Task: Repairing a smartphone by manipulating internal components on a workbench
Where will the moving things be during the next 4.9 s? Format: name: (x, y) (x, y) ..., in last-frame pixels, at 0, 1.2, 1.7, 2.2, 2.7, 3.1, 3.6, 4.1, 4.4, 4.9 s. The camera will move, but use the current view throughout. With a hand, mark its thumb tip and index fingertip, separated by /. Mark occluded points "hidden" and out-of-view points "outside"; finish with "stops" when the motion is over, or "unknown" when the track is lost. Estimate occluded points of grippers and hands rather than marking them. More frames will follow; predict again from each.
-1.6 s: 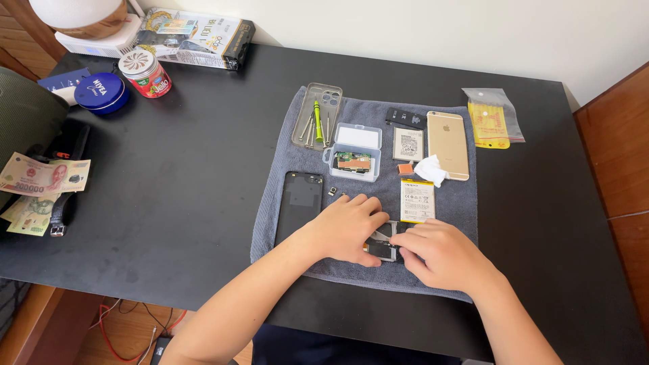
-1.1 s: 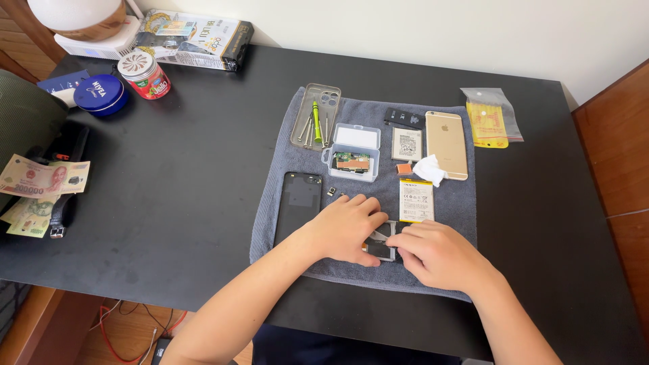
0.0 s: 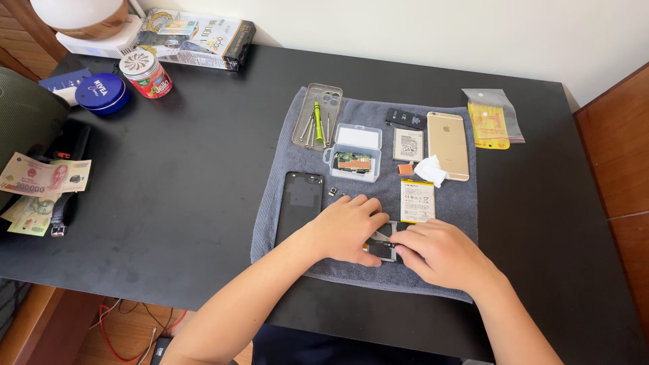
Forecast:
thin metal screwdriver: (392, 244) (394, 245) (394, 244) (404, 240) (413, 235) (421, 232) (419, 233) (419, 233) (419, 232) hidden
left hand: (380, 265)/(378, 225) (379, 264)/(381, 222) (379, 265)/(381, 222) (380, 264)/(382, 222) (383, 264)/(386, 228) (393, 264)/(393, 257) (396, 260)/(394, 258) (393, 263)/(392, 258) (394, 258)/(392, 256) (337, 155)/(335, 150)
right hand: (399, 245)/(397, 250) (404, 244)/(406, 250) (405, 244)/(410, 254) (405, 245)/(402, 249) (417, 240)/(402, 236) (431, 221)/(418, 214) stops

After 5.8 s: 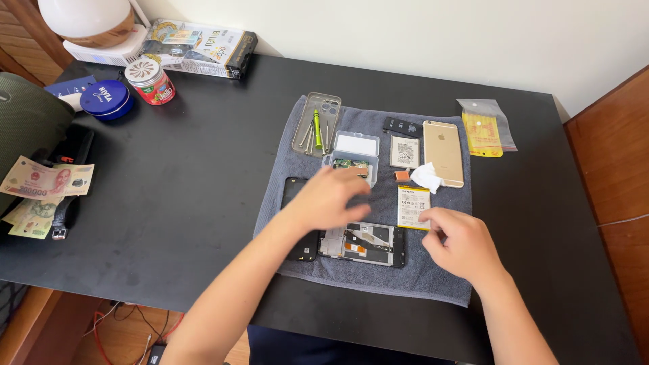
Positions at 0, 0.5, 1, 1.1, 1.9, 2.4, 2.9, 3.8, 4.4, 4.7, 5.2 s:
opened smartphone chassis: (362, 242) (362, 242) (362, 242) (362, 242) (378, 249) (385, 255) (392, 258) (369, 261) stops
left hand: (367, 208)/(367, 197) (377, 272)/(388, 231) (378, 272)/(390, 230) (378, 272)/(391, 229) (379, 273)/(391, 230) (395, 277)/(405, 247) (394, 273)/(405, 254) (392, 246)/(392, 247) (392, 251)/(396, 242) (393, 246)/(392, 245) (394, 263)/(402, 261)
right hand: (434, 229)/(420, 220) (432, 256)/(419, 227) (429, 252)/(419, 204) (429, 243)/(424, 206) (395, 253)/(406, 246) (424, 243)/(420, 242) (418, 251)/(418, 250) (411, 260)/(413, 266) (407, 263)/(416, 264) (419, 253)/(426, 257) (411, 272)/(423, 269)

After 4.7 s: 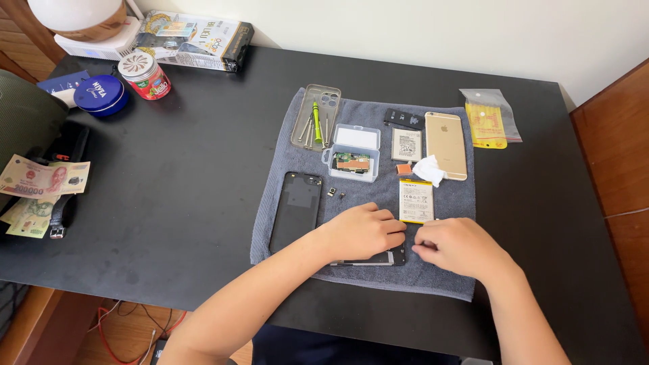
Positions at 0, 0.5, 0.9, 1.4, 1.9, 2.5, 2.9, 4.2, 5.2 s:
black speaker module: (400, 250) (400, 250) (400, 250) (400, 250) (400, 250) (400, 250) (399, 246) (403, 219) (398, 199)
left hand: (394, 241)/(393, 239) (395, 257)/(403, 255) (390, 259)/(403, 257) (388, 256)/(402, 257) (386, 254)/(401, 257) (381, 243)/(401, 238) (379, 243)/(401, 228) (391, 221)/(389, 218) (385, 204)/(393, 193)
right hand: (421, 248)/(428, 251) (412, 266)/(424, 263) (407, 266)/(426, 263) (405, 268)/(426, 261) (405, 268)/(428, 261) (410, 265)/(427, 259) (413, 260)/(417, 254) (420, 222)/(411, 221) (419, 215)/(418, 203)

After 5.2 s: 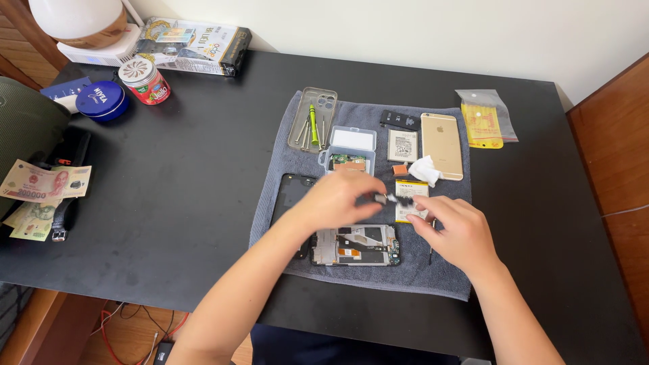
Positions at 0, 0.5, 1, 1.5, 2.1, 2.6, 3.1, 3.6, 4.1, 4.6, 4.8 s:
black speaker module: (393, 200) (350, 164) stops
opened smartphone chassis: (355, 245) (355, 245) (355, 245) (379, 245) (380, 243) (380, 243) (380, 243) (388, 257) (391, 257) (336, 225) (333, 225)
left hand: (381, 205)/(389, 194) (338, 165)/(343, 154) (374, 235)/(365, 200) (375, 267)/(386, 228) (378, 264)/(385, 229) (378, 266)/(382, 227) (386, 264)/(383, 229) (391, 250)/(394, 249) (394, 249)/(397, 251) stops
right hand: (415, 215)/(413, 203) (415, 214)/(413, 207) (409, 225)/(406, 227) (409, 246)/(411, 247) (411, 238)/(410, 241) (410, 233)/(412, 241) (408, 240)/(404, 242) (416, 247)/(413, 246) stops

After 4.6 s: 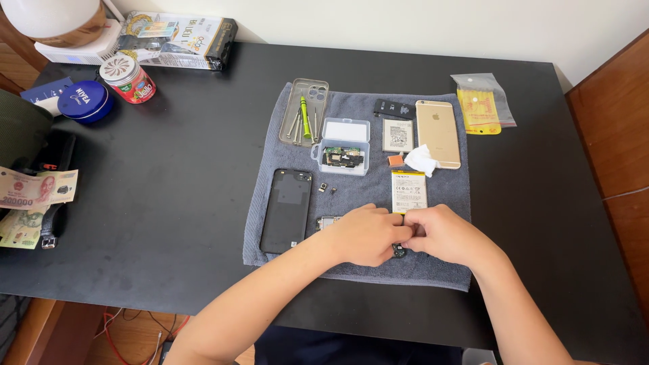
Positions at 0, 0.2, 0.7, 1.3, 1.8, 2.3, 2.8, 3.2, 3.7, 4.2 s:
opened smartphone chassis: (329, 223) (326, 222) (389, 253) (326, 222) (327, 222) (383, 250) (376, 248) stops
left hand: (391, 245)/(398, 244) (390, 245)/(398, 243) (388, 245)/(395, 244) (390, 247)/(399, 246) (390, 248)/(400, 245) (376, 244)/(387, 243) (380, 243)/(386, 237) (374, 263)/(381, 228) stops
right hand: (413, 243)/(413, 242) (413, 243)/(414, 241) (414, 243)/(415, 241) (413, 244)/(417, 241) (413, 243)/(419, 241) (410, 245)/(414, 242) (409, 249)/(406, 242) (405, 257)/(401, 238) (405, 260)/(405, 240) (406, 263)/(409, 244)

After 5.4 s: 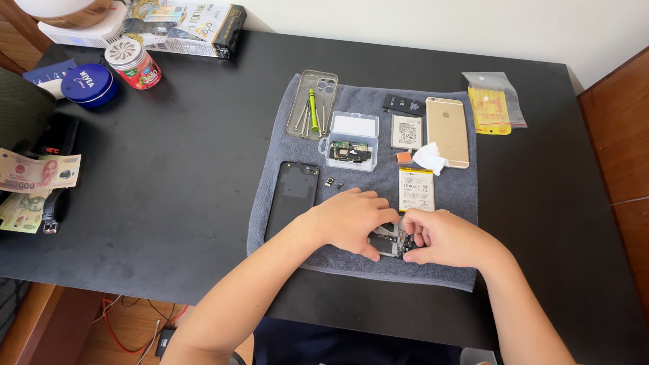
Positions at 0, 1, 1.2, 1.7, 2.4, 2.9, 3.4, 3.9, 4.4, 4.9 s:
small green circuit board: (408, 242) (405, 245) (404, 246) (407, 246) (415, 229) (416, 225) stops
opened smartphone chassis: (381, 240) (387, 248) (388, 250) (390, 252) (395, 251) stops
left hand: (380, 259)/(391, 224) (390, 244)/(391, 233) (391, 242)/(392, 236) (400, 237)/(393, 236) (402, 227)/(391, 232) (404, 228)/(394, 230) (404, 232)/(393, 232) (402, 229)/(392, 231) (399, 223)/(394, 227) (368, 165)/(368, 167)
right hand: (413, 258)/(411, 238) (412, 243)/(411, 242) (413, 240)/(410, 244) (416, 235)/(415, 244) (418, 237)/(403, 211) (417, 234)/(405, 211) (416, 231)/(403, 213) (414, 230)/(404, 211) (414, 229)/(403, 208) (418, 227)/(406, 204)

